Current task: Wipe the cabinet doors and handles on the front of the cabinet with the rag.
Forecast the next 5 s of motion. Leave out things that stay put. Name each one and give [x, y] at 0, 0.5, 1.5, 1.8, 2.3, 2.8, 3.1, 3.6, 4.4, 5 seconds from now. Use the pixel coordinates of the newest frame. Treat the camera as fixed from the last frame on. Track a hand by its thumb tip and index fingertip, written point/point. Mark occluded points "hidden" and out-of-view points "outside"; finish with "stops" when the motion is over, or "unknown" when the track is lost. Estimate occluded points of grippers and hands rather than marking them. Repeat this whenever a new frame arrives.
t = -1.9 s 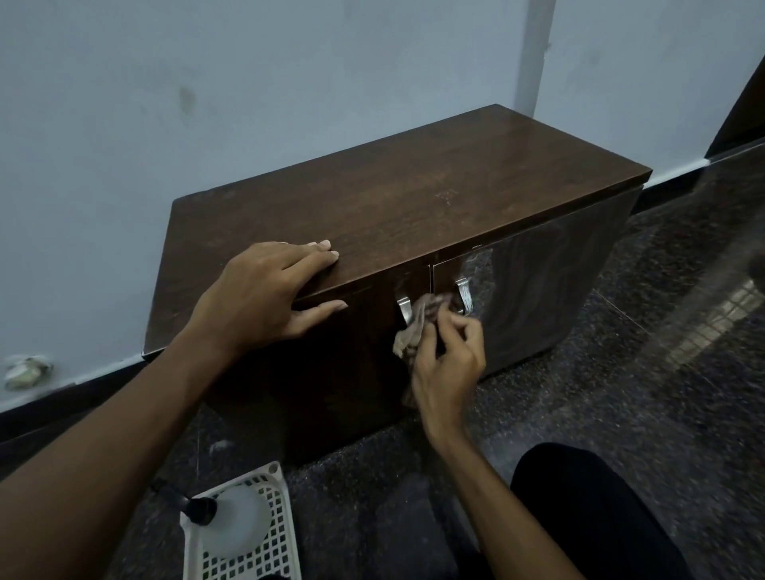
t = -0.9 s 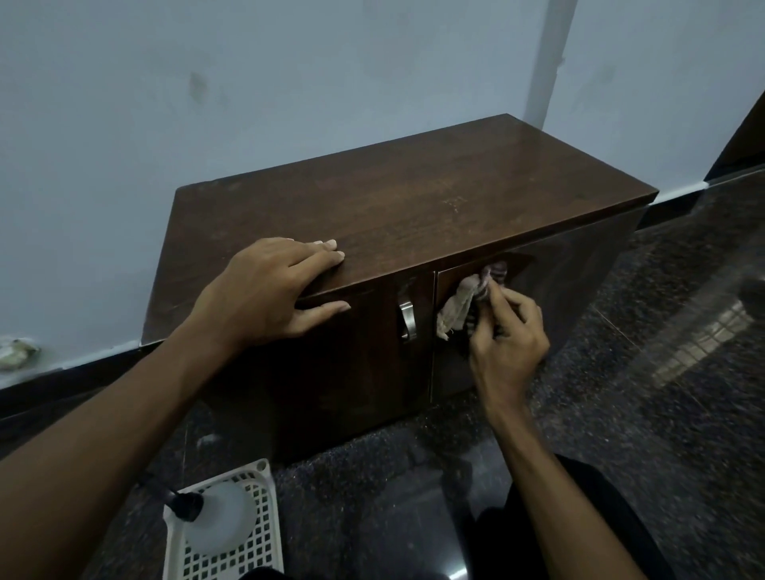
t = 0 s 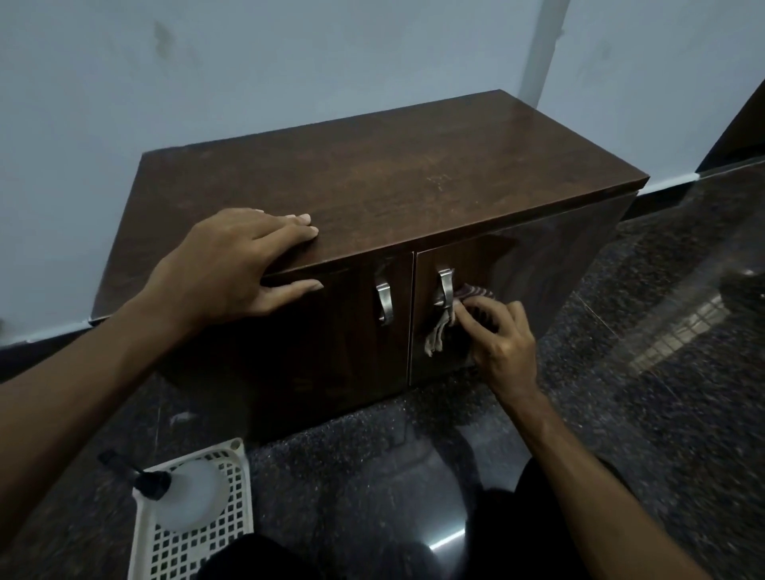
maroon checkered rag: [454, 315] [462, 297] [475, 285] [482, 275] [397, 352] [447, 322] [392, 345] [500, 294] [456, 344] [402, 310]
right hand: [484, 322]/[462, 300] [483, 295]/[461, 285] [498, 272]/[491, 253] [513, 265]/[510, 243] [414, 350]/[413, 335] [462, 323]/[466, 313] [410, 351]/[412, 335] [516, 287]/[529, 279] [471, 344]/[478, 340] [423, 306]/[436, 294]

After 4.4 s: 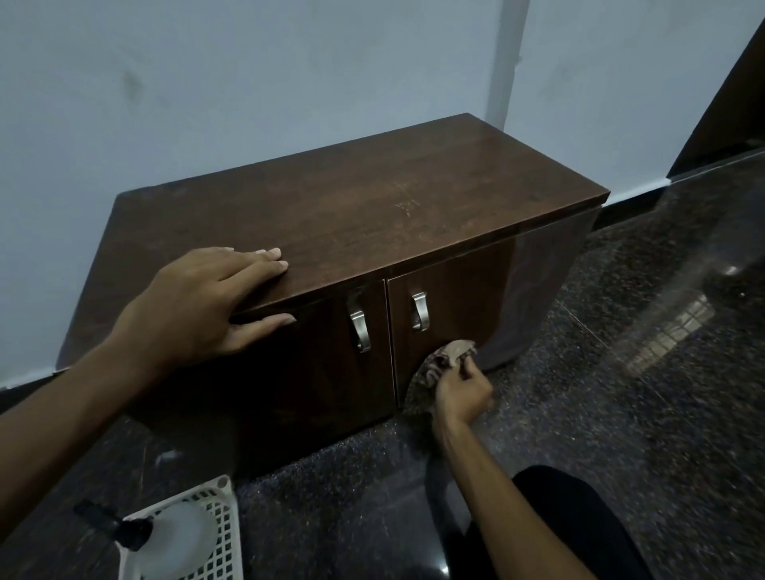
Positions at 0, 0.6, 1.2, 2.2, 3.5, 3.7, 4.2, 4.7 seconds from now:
maroon checkered rag: [440, 364] [379, 336] [380, 333] [419, 305] [428, 341] [428, 320] [411, 302] [315, 329]
right hand: [455, 363]/[462, 358] [399, 331]/[412, 317] [395, 331]/[406, 307] [413, 300]/[440, 279] [443, 326]/[443, 306] [443, 306]/[443, 281] [427, 295]/[431, 276] [316, 336]/[315, 319]

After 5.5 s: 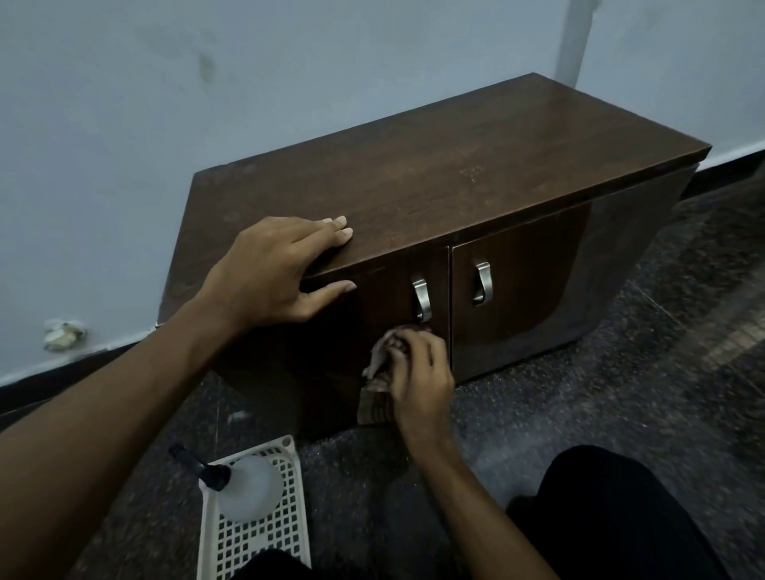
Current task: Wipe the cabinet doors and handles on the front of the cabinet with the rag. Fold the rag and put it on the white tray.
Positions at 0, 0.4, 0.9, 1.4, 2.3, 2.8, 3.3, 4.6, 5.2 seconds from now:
maroon checkered rag: [382, 362] [436, 318] [444, 351] [517, 282] [423, 347] [440, 338] [438, 351] [323, 466] [323, 462]
left hand: [348, 283]/[340, 231] [350, 281]/[340, 232] [349, 282]/[341, 231] [348, 283]/[341, 230] [348, 283]/[342, 231] [349, 283]/[341, 232] [347, 283]/[341, 230] [326, 459]/[318, 422] [338, 502]/[314, 432]
right hand: [398, 348]/[402, 334] [450, 302]/[457, 292] [460, 335]/[466, 325] [519, 274]/[529, 261] [453, 316]/[462, 307] [444, 337]/[448, 324] [430, 338]/[418, 324] [333, 466]/[320, 401] [344, 452]/[319, 420]

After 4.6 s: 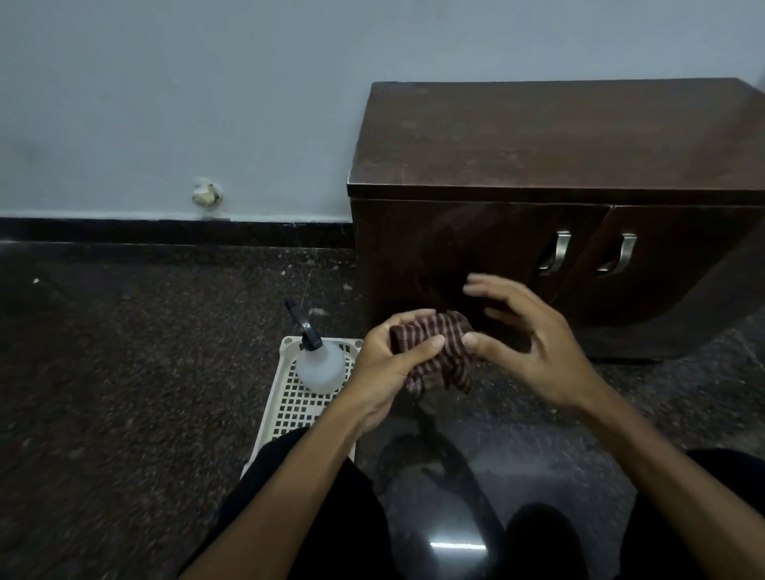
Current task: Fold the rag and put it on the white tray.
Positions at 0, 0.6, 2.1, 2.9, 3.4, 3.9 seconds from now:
maroon checkered rag: [435, 344] [440, 339] [394, 351] [310, 427] [307, 438] [309, 437]
left hand: [445, 337]/[437, 312] [449, 370]/[435, 316] [376, 369]/[361, 343] [294, 423]/[290, 409] [289, 426]/[285, 393] [305, 459]/[289, 431]
right hand: [464, 335]/[464, 285] [457, 340]/[448, 305] [383, 343]/[379, 340] [320, 416]/[332, 419] [321, 439]/[336, 400] [305, 458]/[320, 414]

